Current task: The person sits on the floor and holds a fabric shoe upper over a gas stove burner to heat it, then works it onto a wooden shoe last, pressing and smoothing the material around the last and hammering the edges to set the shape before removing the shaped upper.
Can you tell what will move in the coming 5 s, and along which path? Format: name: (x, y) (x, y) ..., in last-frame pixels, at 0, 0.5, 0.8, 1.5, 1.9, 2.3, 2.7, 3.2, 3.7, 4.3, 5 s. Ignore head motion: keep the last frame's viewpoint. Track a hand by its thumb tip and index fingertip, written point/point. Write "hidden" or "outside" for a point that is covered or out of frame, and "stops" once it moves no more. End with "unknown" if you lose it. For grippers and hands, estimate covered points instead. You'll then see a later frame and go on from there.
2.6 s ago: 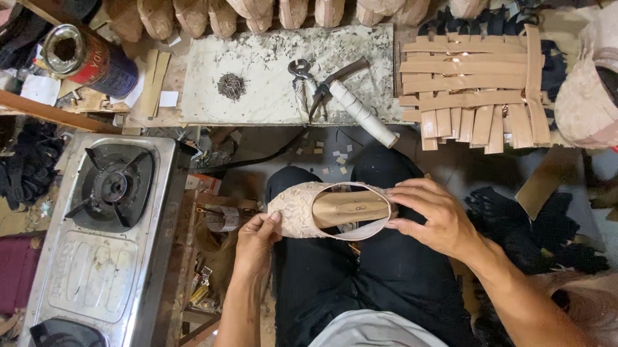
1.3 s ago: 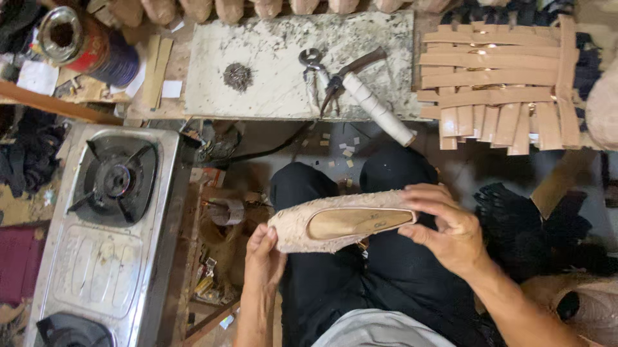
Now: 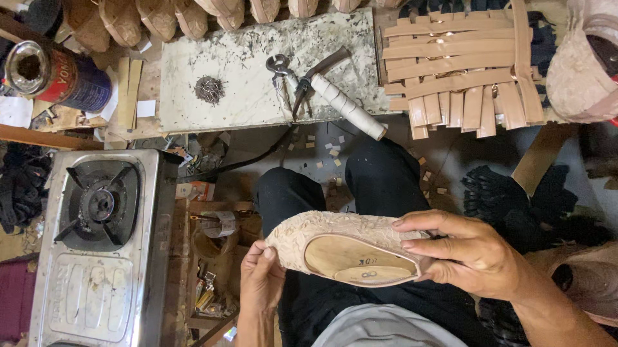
wooden shoe last with beige lace upper: (348, 249) (352, 245) (358, 251) (385, 208) (381, 212) (377, 219) (377, 225) (386, 217) (386, 200) (318, 207) (327, 253)
left hand: (270, 249)/(271, 247) (271, 253)/(273, 253) (276, 254)/(277, 254) (311, 219)/(312, 224) (310, 223)/(313, 228) (307, 231)/(311, 235) (308, 238)/(312, 242) (325, 245)/(331, 249) (378, 224)/(376, 193) (254, 191)/(264, 182) (300, 215)/(303, 209)
right hand: (423, 278)/(407, 247) (427, 277)/(413, 226) (425, 274)/(416, 226) (467, 189)/(442, 171) (464, 187)/(443, 173) (459, 193)/(441, 179) (453, 207)/(458, 199) (366, 254)/(357, 240) (388, 220)/(384, 194) (385, 232)/(378, 200) (361, 263)/(359, 235)

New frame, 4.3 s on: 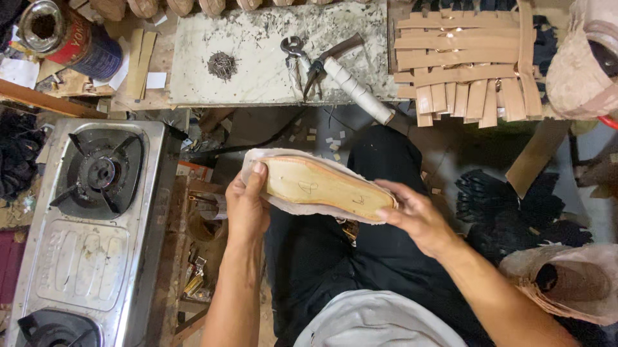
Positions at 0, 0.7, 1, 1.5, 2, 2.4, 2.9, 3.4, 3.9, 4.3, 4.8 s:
wooden shoe last with beige lace upper: (321, 187) (326, 232) (336, 226) (325, 212) (291, 209) (332, 216) (336, 214) (341, 224) (360, 239) (343, 228) (355, 234)
metal pincers with white-wrapped handles: (296, 64) (296, 64) (296, 64) (296, 64) (296, 64) (296, 64) (301, 44) (359, 176) (389, 201) (365, 198) (373, 208)
hammer with white-wrapped handle: (351, 85) (351, 85) (351, 85) (351, 85) (360, 53) (367, 58) stops
left hand: (260, 166)/(269, 160) (303, 193)/(306, 189) (323, 191)/(319, 185) (304, 179)/(303, 169) (253, 177)/(257, 168) (315, 181)/(316, 171) (325, 181)/(324, 166) (332, 192)/(331, 174) (353, 209)/(351, 187) (339, 205)/(335, 173) (350, 189)/(352, 186)
right hand: (383, 215)/(378, 187) (359, 243)/(358, 218) (339, 233)/(347, 212) (334, 178)/(338, 155) (361, 75)/(353, 58) (293, 73)/(309, 57) (306, 51)/(307, 32) (366, 194)/(357, 191) (383, 209)/(394, 218) (365, 212)/(378, 218) (376, 223)/(395, 232)

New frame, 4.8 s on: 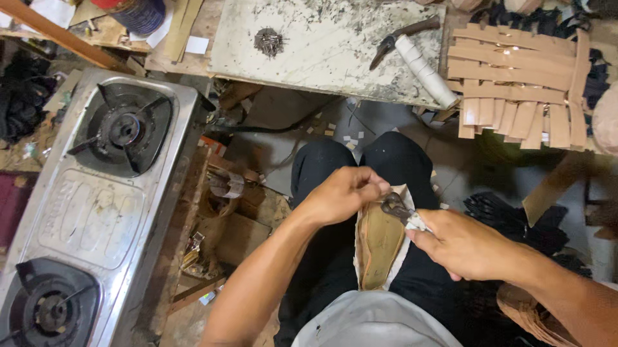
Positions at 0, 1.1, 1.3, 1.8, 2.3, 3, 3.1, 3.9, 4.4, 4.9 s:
wooden shoe last with beige lace upper: (381, 239) (372, 237) (366, 230) (347, 203) (343, 209) (343, 213) (341, 211) (340, 215) (338, 216) (334, 215)
metal pincers with white-wrapped handles: (408, 216) (384, 220) (397, 251) (445, 292) stops
left hand: (384, 193)/(384, 191) (355, 215)/(361, 181) (347, 209)/(351, 178) (303, 191)/(290, 156) (301, 207)/(312, 187) (305, 214)/(313, 196) (304, 215)/(311, 195) (302, 209)/(310, 191) (305, 218)/(314, 198) (303, 218)/(307, 194)
right hand: (406, 232)/(422, 244) (400, 240)/(407, 227) (401, 269)/(411, 267) (419, 233)/(391, 222) (380, 245)/(397, 207) (396, 254)/(402, 226) (396, 255)/(401, 227) (394, 263)/(393, 225) (391, 266)/(397, 237) (394, 272)/(393, 238)

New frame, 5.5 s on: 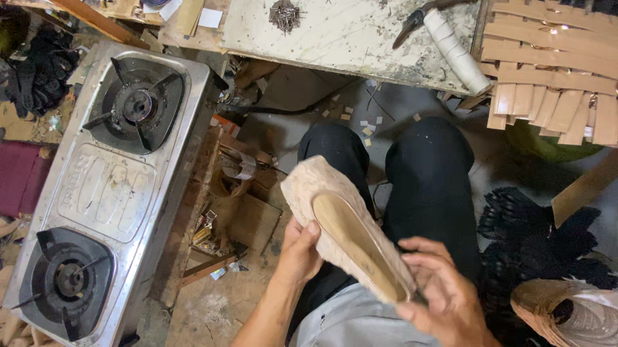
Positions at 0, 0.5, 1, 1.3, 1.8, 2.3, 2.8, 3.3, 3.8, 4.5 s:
wooden shoe last with beige lace upper: (348, 229) (369, 273) (384, 273) (387, 275) (392, 275) (386, 240) (402, 276) (403, 281) (381, 154) (379, 171)
metal pincers with white-wrapped handles: (462, 309) (462, 309) (462, 309) (462, 309) (462, 309) (462, 309) (462, 309) (462, 309) (428, 292) (467, 238)
left hand: (314, 227)/(322, 197) (343, 274)/(364, 236) (357, 274)/(379, 238) (364, 272)/(385, 235) (360, 252)/(374, 241) (357, 208)/(361, 216) (368, 239)/(369, 241) (378, 245)/(437, 260) (383, 186)/(365, 152) (406, 196)/(392, 171)
right hand: (404, 311)/(408, 259) (409, 302)/(401, 258) (421, 255)/(418, 253) (427, 252)/(424, 249) (435, 251)/(432, 250) (422, 210)/(419, 211) (439, 243)/(424, 231) (437, 253)/(407, 235) (413, 316)/(414, 278) (437, 259)/(439, 233)

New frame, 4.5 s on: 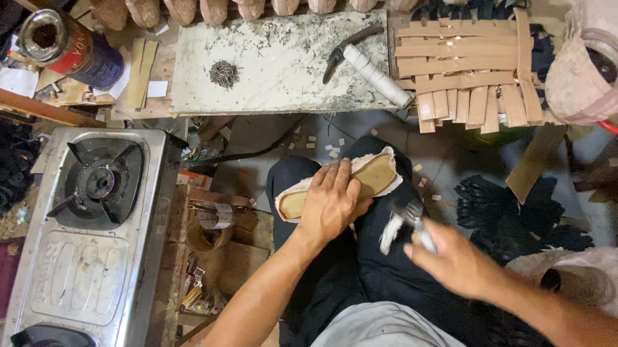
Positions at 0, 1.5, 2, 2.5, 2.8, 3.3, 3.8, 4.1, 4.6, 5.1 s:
wooden shoe last with beige lace upper: (338, 185) (338, 183) (337, 183) (336, 195) (330, 161) (334, 171) (335, 173) (335, 176) (340, 172) (337, 169)
metal pincers with white-wrapped handles: (409, 226) (392, 175) (405, 165) (441, 199) (407, 216) (328, 232) (320, 234) (328, 229) (343, 228) (340, 217)
left hand: (368, 202)/(349, 182) (368, 198)/(356, 175) (369, 197)/(357, 181) (387, 188)/(375, 158) (324, 167)/(311, 149) (303, 218)/(295, 201) (308, 225)/(301, 211) (309, 227)/(305, 205) (320, 217)/(315, 194) (316, 213)/(312, 192)
right hand: (413, 254)/(409, 229) (399, 177)/(403, 177) (391, 180)/(394, 179) (426, 205)/(426, 170) (398, 228)/(391, 199) (338, 241)/(327, 226) (337, 238)/(331, 217) (350, 238)/(345, 217) (355, 232)/(348, 220) (354, 227)/(347, 208)

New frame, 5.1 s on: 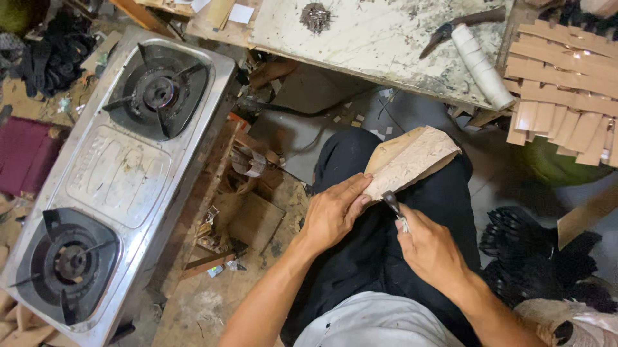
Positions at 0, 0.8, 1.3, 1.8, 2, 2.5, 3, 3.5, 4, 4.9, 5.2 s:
wooden shoe last with beige lace upper: (406, 164) (403, 164) (404, 162) (406, 189) (418, 224) (376, 188) (286, 106) (116, 45) (137, 56) (423, 247) (421, 248)
metal pincers with white-wrapped handles: (398, 213) (394, 197) (398, 206) (502, 184) (480, 195) (452, 234) (356, 120) (148, 35) (175, 33) (460, 226) (451, 226)
left hand: (368, 200)/(370, 178) (366, 188)/(365, 169) (361, 188)/(362, 163) (355, 209)/(360, 186) (354, 234)/(370, 209) (328, 179)/(342, 162) (305, 163)/(308, 141) (323, 161)/(330, 150) (297, 157)/(309, 140) (442, 231)/(431, 183) (436, 234)/(429, 186)
right hand: (398, 227)/(396, 205) (393, 212)/(398, 208) (397, 213)/(401, 207) (494, 174)/(477, 178) (479, 202)/(461, 201) (428, 225)/(442, 203) (349, 126)/(347, 96) (169, 42)/(145, 16) (190, 52)/(176, 19) (470, 244)/(458, 216) (484, 254)/(464, 210)

